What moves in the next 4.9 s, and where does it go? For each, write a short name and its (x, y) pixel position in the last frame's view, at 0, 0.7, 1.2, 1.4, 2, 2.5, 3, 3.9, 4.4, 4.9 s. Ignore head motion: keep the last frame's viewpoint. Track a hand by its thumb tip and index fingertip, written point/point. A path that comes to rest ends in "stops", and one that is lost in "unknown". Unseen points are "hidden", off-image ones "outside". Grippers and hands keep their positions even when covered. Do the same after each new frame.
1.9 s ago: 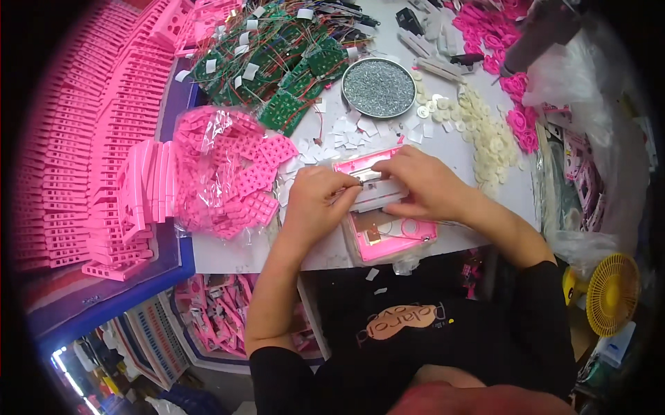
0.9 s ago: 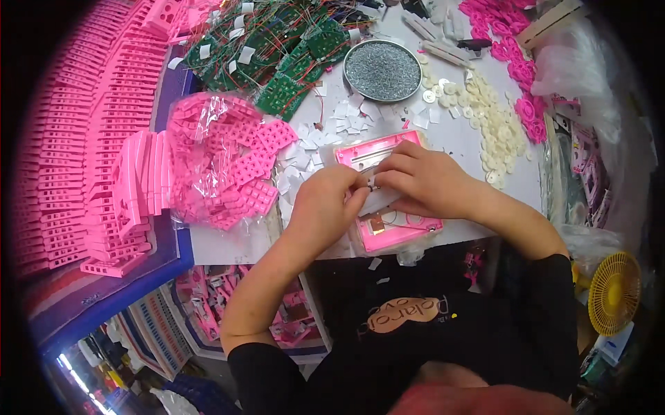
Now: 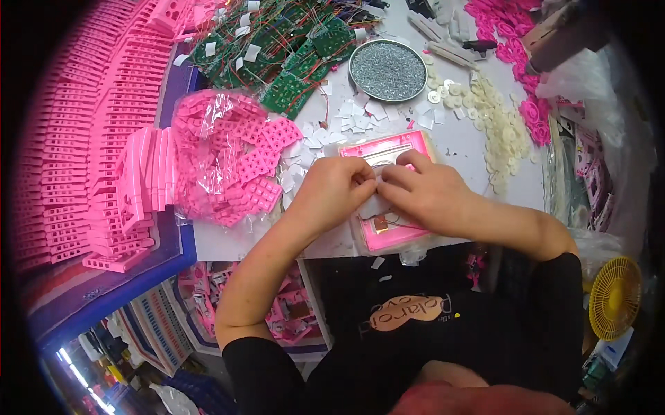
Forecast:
grey plastic roller mechanism: (376, 197) (388, 188) (399, 180) (399, 180) (399, 180) (386, 189) (379, 191) (375, 198) (381, 156) (382, 157)
electric screwdriver: (561, 39) (443, 8) (377, 9) (399, 16) (559, 204) (542, 189) (505, 187) (494, 203) outside (456, 10)
left hand: (372, 183)/(365, 181) (368, 173)/(362, 168) (392, 85)/(386, 82) (393, 75)/(385, 75) (398, 204)/(401, 197) (385, 212)/(364, 183) (386, 208)/(374, 183) (388, 210)/(380, 185) (384, 199)/(357, 165) (386, 196)/(371, 160)
right hand: (399, 206)/(386, 187) (423, 189)/(400, 158) outside outside (506, 231)/(496, 186) (451, 209)/(454, 173) (399, 206)/(411, 175) (385, 222)/(387, 187) (398, 170)/(392, 149) (405, 162)/(394, 143)

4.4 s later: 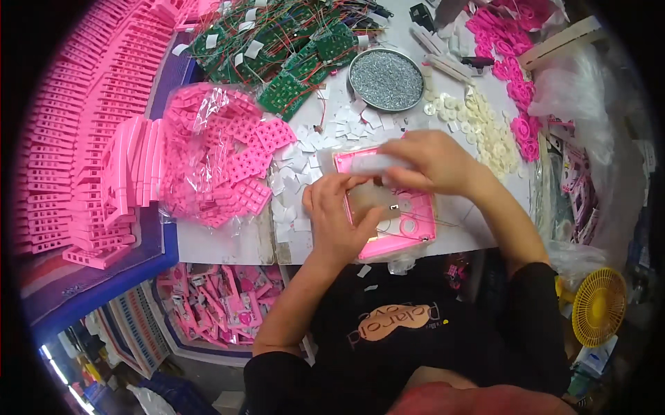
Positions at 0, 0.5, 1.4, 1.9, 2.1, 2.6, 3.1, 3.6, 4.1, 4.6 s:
pink toy panel with circuit board: (387, 203) (387, 203) (387, 203) (387, 203) (387, 203) (387, 203) (357, 221) hidden hidden hidden
grey plastic roller mechanism: (378, 164) (378, 165) (394, 152) (394, 152) (394, 152) (363, 178) (320, 212) hidden hidden hidden
electric screwdriver: (451, 10) (466, 27) (500, 72) (540, 136) (528, 138) (461, 115) (417, 2) stops
magenta plastic knob: hidden hidden hidden hidden hidden hidden hidden hidden (413, 213) (402, 199)
left hand: (375, 207)/(351, 171) (377, 205)/(365, 167) (404, 103)/(400, 94) (401, 175)/(398, 175) (400, 176)/(397, 172) (387, 175)/(382, 157) (332, 209)/(324, 172) (301, 289)/(295, 267) (406, 223)/(414, 218) (394, 255)/(401, 220)
right hand: (392, 179)/(386, 158) (398, 171)/(389, 152) (475, 138)/(395, 42) (471, 150)/(467, 112) (450, 153)/(446, 125) (401, 126)/(410, 120) (481, 57)/(478, 44) (503, 71)/(502, 69) (422, 207)/(422, 197) (408, 194)/(411, 188)

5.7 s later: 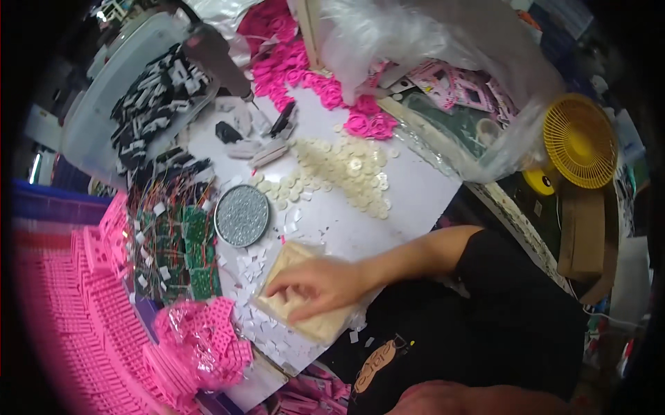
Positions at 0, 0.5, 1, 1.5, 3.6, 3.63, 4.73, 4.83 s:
pink toy front panel: hidden (301, 313) (274, 307) (302, 303) (255, 316) (255, 315) (305, 299) (299, 295)
printed cartoon face card: hidden hidden (410, 96) (357, 304) (276, 322) (276, 320) hidden hidden
left hand: (216, 367)/(167, 358) (291, 332)/(238, 310) (278, 339)/(273, 330) (307, 309)/(318, 292) (220, 339)/(238, 325) (217, 338)/(236, 323) (304, 343)/(301, 327) (309, 343)/(306, 324)
right hand: (294, 317)/(275, 297) (350, 143)/(352, 138) (436, 99)/(432, 99) (344, 291)/(312, 287) (329, 331)/(300, 312) (328, 328)/(300, 309) (337, 274)/(302, 262) (332, 272)/(294, 261)

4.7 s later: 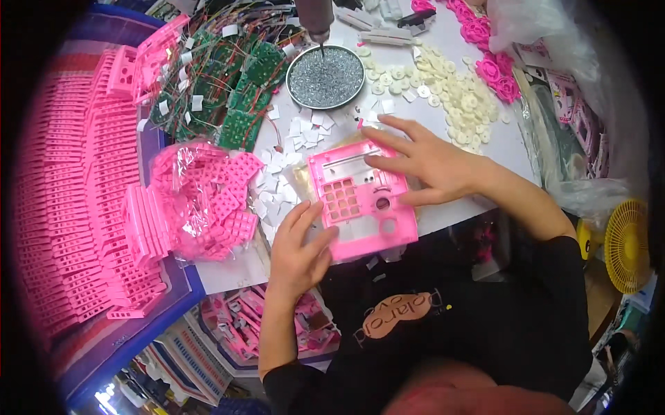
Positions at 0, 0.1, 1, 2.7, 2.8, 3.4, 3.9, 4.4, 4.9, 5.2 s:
electric screwdriver: (315, 15) (315, 15) (315, 15) (315, 15) (315, 15) (505, 128) (479, 150) (431, 178) (441, 56) outside
pink button keypad: hidden hidden hidden hidden hidden hidden hidden hidden (245, 161) (267, 182)
left hand: (320, 247)/(330, 228) (325, 249)/(335, 227) (355, 208)/(352, 201) (332, 83)/(326, 82) (334, 84)/(328, 83) (375, 200)/(373, 195) (385, 207)/(371, 191) (378, 216)/(370, 192) (244, 168)/(233, 161) (244, 193)/(259, 190)
right hand: (399, 191)/(369, 158) (392, 186)/(359, 152) (388, 118)/(384, 113) (474, 53)/(478, 18) (499, 21)/outside (407, 194)/(384, 132) (395, 205)/(382, 161) (368, 213)/(370, 198) (407, 120)/(365, 83) (399, 128)/(426, 63)

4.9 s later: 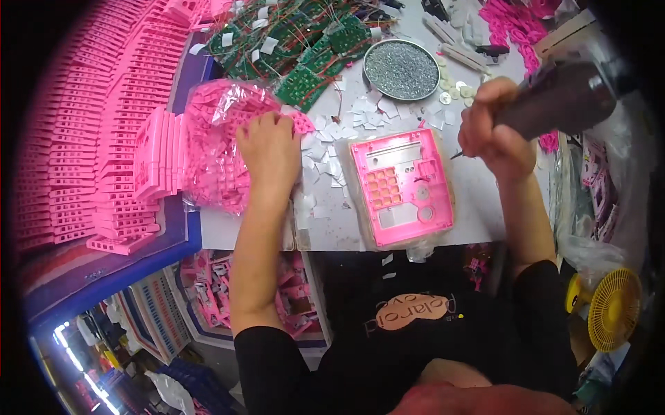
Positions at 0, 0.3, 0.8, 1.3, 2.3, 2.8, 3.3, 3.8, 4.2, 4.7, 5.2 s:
electric screwdriver: (551, 102) (519, 37) stops
pink button keypad: (295, 122) (320, 148) (414, 255) (386, 186) (382, 187) stops
wired circuit board: hidden hidden hidden hidden (359, 18) (396, 144) (356, 217) (387, 249) (354, 230) (325, 216) (344, 207)
left hand: (294, 128)/(285, 118) (296, 151)/(311, 153) (357, 224)/(357, 212) (376, 219)/(380, 205) (346, 8)/(332, 14) (370, 206)/(380, 192) (353, 229)/(366, 192) (338, 218)/(359, 213) (361, 235)/(362, 213) (315, 209)/(334, 201) (339, 211)/(362, 200)
right hand: (500, 137)/(471, 92) (481, 141)/(530, 99) (423, 250)/(417, 235) (388, 183)/(377, 151) (399, 253)/(377, 198) (404, 126)/(391, 119) (382, 216)/(369, 130) (408, 231)/(358, 149) (382, 221)/(337, 144) (385, 179)/(372, 172) (388, 217)/(379, 208)

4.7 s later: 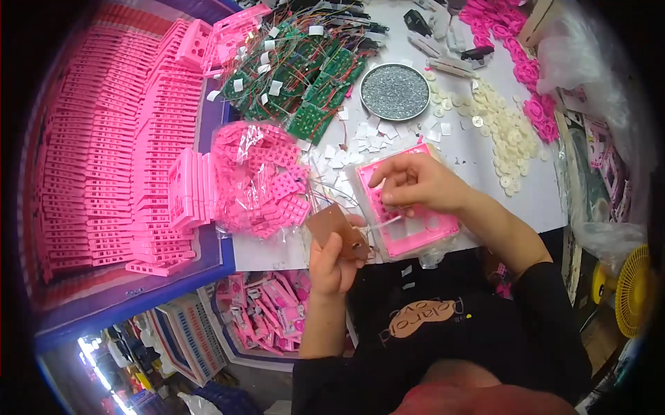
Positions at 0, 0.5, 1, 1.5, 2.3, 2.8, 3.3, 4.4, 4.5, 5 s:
electric screwdriver: (473, 38) (473, 38) (473, 38) (473, 38) (473, 38) (473, 38) hidden (481, 42) (459, 31) (427, 161)
wired circuit board: (337, 232) (351, 223) (387, 255) (409, 211) (394, 204) (390, 198) (388, 202) (399, 198) (400, 197) (392, 195)
left hand: (327, 228)/(344, 219) (347, 227)/(367, 216) (393, 262)/(405, 251) (407, 271)/(417, 250) (373, 238)/(368, 233) (397, 241)/(394, 220) (388, 101)/(385, 98) (409, 215)/(406, 211) (407, 216)/(405, 212) (404, 217)/(398, 216)
right hand: (385, 195)/(374, 190) (389, 228)/(381, 220) (532, 245)/(530, 211) (414, 202)/(403, 189) (393, 196)/(387, 181) (412, 236)/(397, 206) (411, 238)/(396, 208) (482, 55)/(481, 42) (459, 47)/(460, 36) (399, 211)/(406, 177)

